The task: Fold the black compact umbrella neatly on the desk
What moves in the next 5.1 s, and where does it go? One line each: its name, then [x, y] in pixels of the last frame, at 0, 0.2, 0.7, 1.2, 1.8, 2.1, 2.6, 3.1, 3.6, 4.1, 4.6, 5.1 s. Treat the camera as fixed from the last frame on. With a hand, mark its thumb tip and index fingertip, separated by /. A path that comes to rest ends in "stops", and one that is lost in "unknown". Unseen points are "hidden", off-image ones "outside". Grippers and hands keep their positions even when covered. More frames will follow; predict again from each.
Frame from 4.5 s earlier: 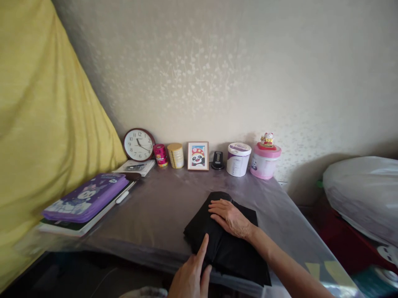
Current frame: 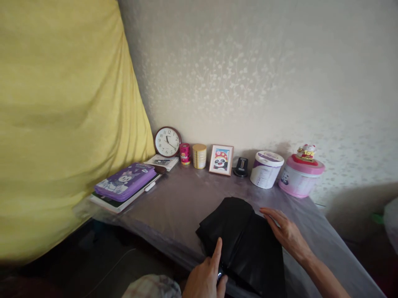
left hand: [221, 278]/[218, 239] [222, 279]/[218, 239] [221, 279]/[217, 239] [221, 275]/[217, 238] [221, 272]/[217, 239] [220, 273]/[218, 240] [219, 275]/[215, 243] [220, 274]/[224, 244] [220, 272]/[218, 243] stops
right hand: [266, 217]/[260, 211] [280, 238]/[272, 226] [284, 269]/[271, 254] [288, 279]/[265, 262] [276, 249]/[260, 239] [244, 221]/[232, 216] [224, 216]/[217, 214] [221, 216]/[215, 215] [227, 225]/[221, 216] [235, 207]/[231, 201] [241, 205]/[237, 198] [244, 217]/[232, 210]

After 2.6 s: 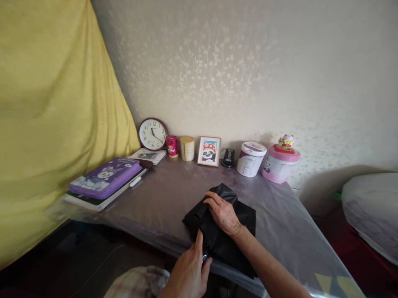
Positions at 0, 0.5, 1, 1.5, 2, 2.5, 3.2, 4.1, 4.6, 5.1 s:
left hand: [206, 258]/[202, 229] [207, 256]/[211, 230] [207, 255]/[205, 229] [206, 255]/[204, 228] [207, 254]/[205, 227] [207, 254]/[204, 228] [204, 249]/[201, 226] [206, 246]/[201, 226] [206, 251]/[201, 230] [206, 253]/[199, 230]
right hand: [211, 204]/[204, 203] [208, 205]/[203, 204] [213, 212]/[208, 204] [222, 195]/[218, 190] [227, 193]/[223, 187] [230, 204]/[218, 199] [270, 231]/[260, 221] [243, 221]/[234, 218] [214, 202]/[208, 200] [207, 203]/[203, 204]

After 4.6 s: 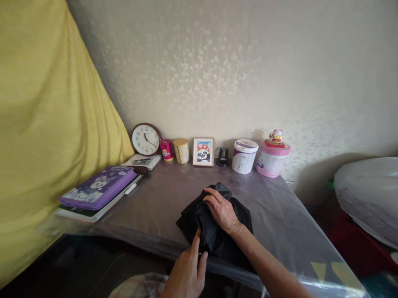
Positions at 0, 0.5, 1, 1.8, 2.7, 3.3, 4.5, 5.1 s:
left hand: [203, 251]/[199, 230] [203, 253]/[196, 231] [204, 253]/[208, 230] [203, 251]/[203, 227] [202, 250]/[202, 227] [202, 250]/[201, 228] [202, 249]/[201, 228] [202, 249]/[200, 233]
right hand: [208, 202]/[203, 200] [202, 204]/[199, 204] [202, 205]/[199, 205] [199, 205]/[197, 204] [217, 203]/[211, 198] [258, 224]/[248, 216] [224, 206]/[217, 204] [201, 204]/[197, 204]

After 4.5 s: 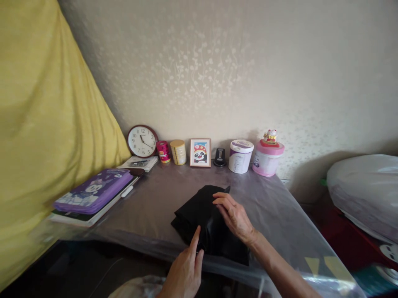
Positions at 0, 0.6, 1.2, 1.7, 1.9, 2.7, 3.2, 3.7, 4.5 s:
left hand: [199, 249]/[198, 228] [199, 249]/[197, 233] [200, 258]/[202, 230] [200, 255]/[195, 230] [199, 254]/[195, 232] [201, 254]/[196, 232] [201, 254]/[197, 232] [205, 255]/[199, 233] [209, 254]/[198, 234]
right hand: [220, 205]/[213, 204] [198, 204]/[194, 205] [195, 205]/[193, 207] [194, 206]/[193, 208] [194, 206]/[193, 208] [213, 195]/[209, 191] [227, 207]/[223, 200] [227, 216]/[221, 209] [246, 208]/[242, 203]

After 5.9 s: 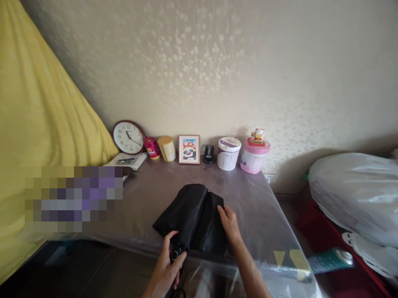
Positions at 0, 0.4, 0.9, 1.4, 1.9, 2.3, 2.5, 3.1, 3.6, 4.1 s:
black compact umbrella: [192, 219] [190, 220] [189, 218] [189, 220] [189, 219] [186, 219] stops
left hand: [186, 248]/[177, 233] [184, 247]/[176, 232] [184, 248]/[177, 233] [184, 247]/[177, 232] [183, 246]/[177, 231] [182, 248]/[177, 232] [182, 249]/[178, 233] [180, 252]/[171, 228] [183, 251]/[182, 226] [183, 252]/[179, 227]
right hand: [219, 206]/[219, 213] [220, 208]/[221, 201] [207, 238]/[198, 228] [227, 220]/[226, 215] [216, 206]/[216, 205] [206, 194]/[211, 189] [194, 190]/[201, 184] [186, 194]/[193, 183] [184, 196]/[184, 191] [189, 197]/[184, 194]

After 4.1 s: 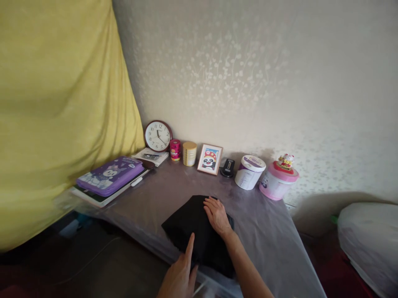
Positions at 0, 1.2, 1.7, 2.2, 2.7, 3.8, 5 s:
left hand: [194, 264]/[192, 235] [194, 256]/[186, 233] [193, 254]/[184, 234] [193, 253]/[186, 231] [195, 257]/[187, 233] [195, 257]/[187, 233] [191, 258]/[178, 232]
right hand: [206, 207]/[202, 203] [237, 224]/[234, 223] [229, 219]/[228, 222] [231, 223]/[230, 220] [223, 230]/[218, 223] unknown

